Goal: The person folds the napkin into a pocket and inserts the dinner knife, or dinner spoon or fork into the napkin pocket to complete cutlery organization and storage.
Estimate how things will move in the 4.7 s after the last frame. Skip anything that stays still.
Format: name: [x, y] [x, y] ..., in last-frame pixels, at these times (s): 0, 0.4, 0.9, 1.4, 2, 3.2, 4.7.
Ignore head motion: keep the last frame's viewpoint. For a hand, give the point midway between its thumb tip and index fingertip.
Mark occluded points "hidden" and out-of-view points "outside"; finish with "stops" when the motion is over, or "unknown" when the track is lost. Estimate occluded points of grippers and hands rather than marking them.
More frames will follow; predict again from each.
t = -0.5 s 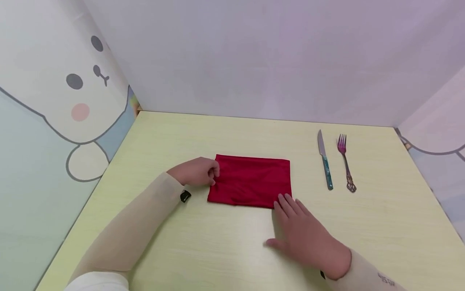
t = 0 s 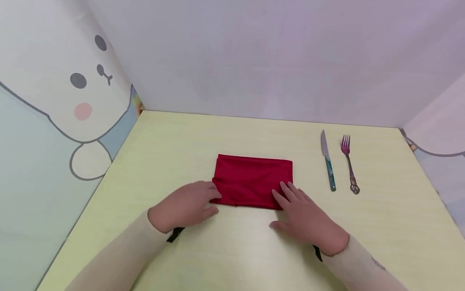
left hand: [215, 206] [214, 213] [216, 189] [218, 168] [218, 160] stops
right hand: [274, 212] [275, 212] [288, 202] [290, 185] [279, 165] [284, 166] [285, 161]

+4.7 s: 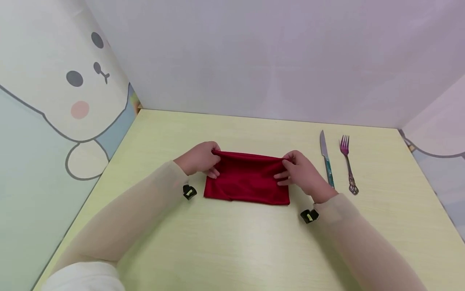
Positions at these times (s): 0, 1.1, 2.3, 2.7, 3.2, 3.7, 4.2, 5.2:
red cloth napkin: [248, 177] [247, 185] stops
left hand: [219, 159] [212, 190] [211, 191] [220, 198] [223, 217] [230, 204] [236, 209] [204, 193]
right hand: [285, 161] [281, 197] [246, 203] [239, 215] [256, 220] [264, 207] unknown

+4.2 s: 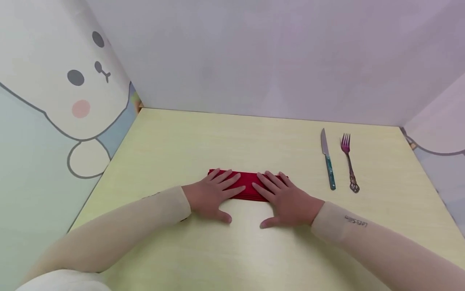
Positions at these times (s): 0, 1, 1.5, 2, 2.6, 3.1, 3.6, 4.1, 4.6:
left hand: [237, 207] [205, 191] [209, 188] [206, 181] [217, 189] [209, 196] [214, 196] [211, 191] [213, 189]

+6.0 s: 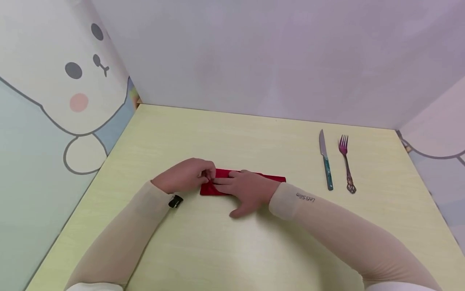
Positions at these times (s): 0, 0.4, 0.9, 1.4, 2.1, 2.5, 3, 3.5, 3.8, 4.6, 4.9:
left hand: [209, 181] [211, 179] [210, 179] [211, 181] [213, 180] [211, 181] [212, 193] [221, 192] [222, 195] [240, 202] [242, 202]
right hand: [220, 201] [220, 203] [221, 205] [222, 202] [244, 215] [258, 219] [271, 202] [275, 194] [277, 202] [284, 207] [284, 208]

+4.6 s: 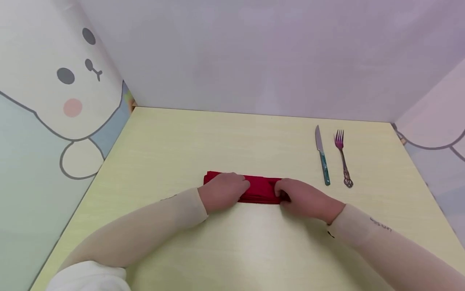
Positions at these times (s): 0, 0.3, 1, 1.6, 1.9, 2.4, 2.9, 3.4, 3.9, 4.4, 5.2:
right hand: [282, 205] [282, 205] [251, 212] [243, 205] [249, 203] [256, 206] [277, 208] [282, 209] [281, 203] [283, 180] [249, 210]

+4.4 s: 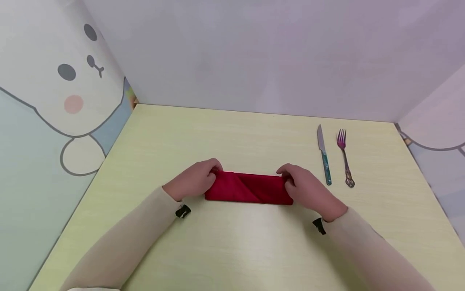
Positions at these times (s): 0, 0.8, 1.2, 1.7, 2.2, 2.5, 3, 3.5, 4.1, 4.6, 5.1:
left hand: [216, 175] [233, 208] [228, 210] [221, 214] [223, 208] [227, 216] [247, 242] [252, 241] unknown
right hand: [284, 179] [249, 208] [257, 210] [259, 220] [261, 210] [259, 191] [247, 182] [241, 182] [239, 178] [240, 176] [242, 172]

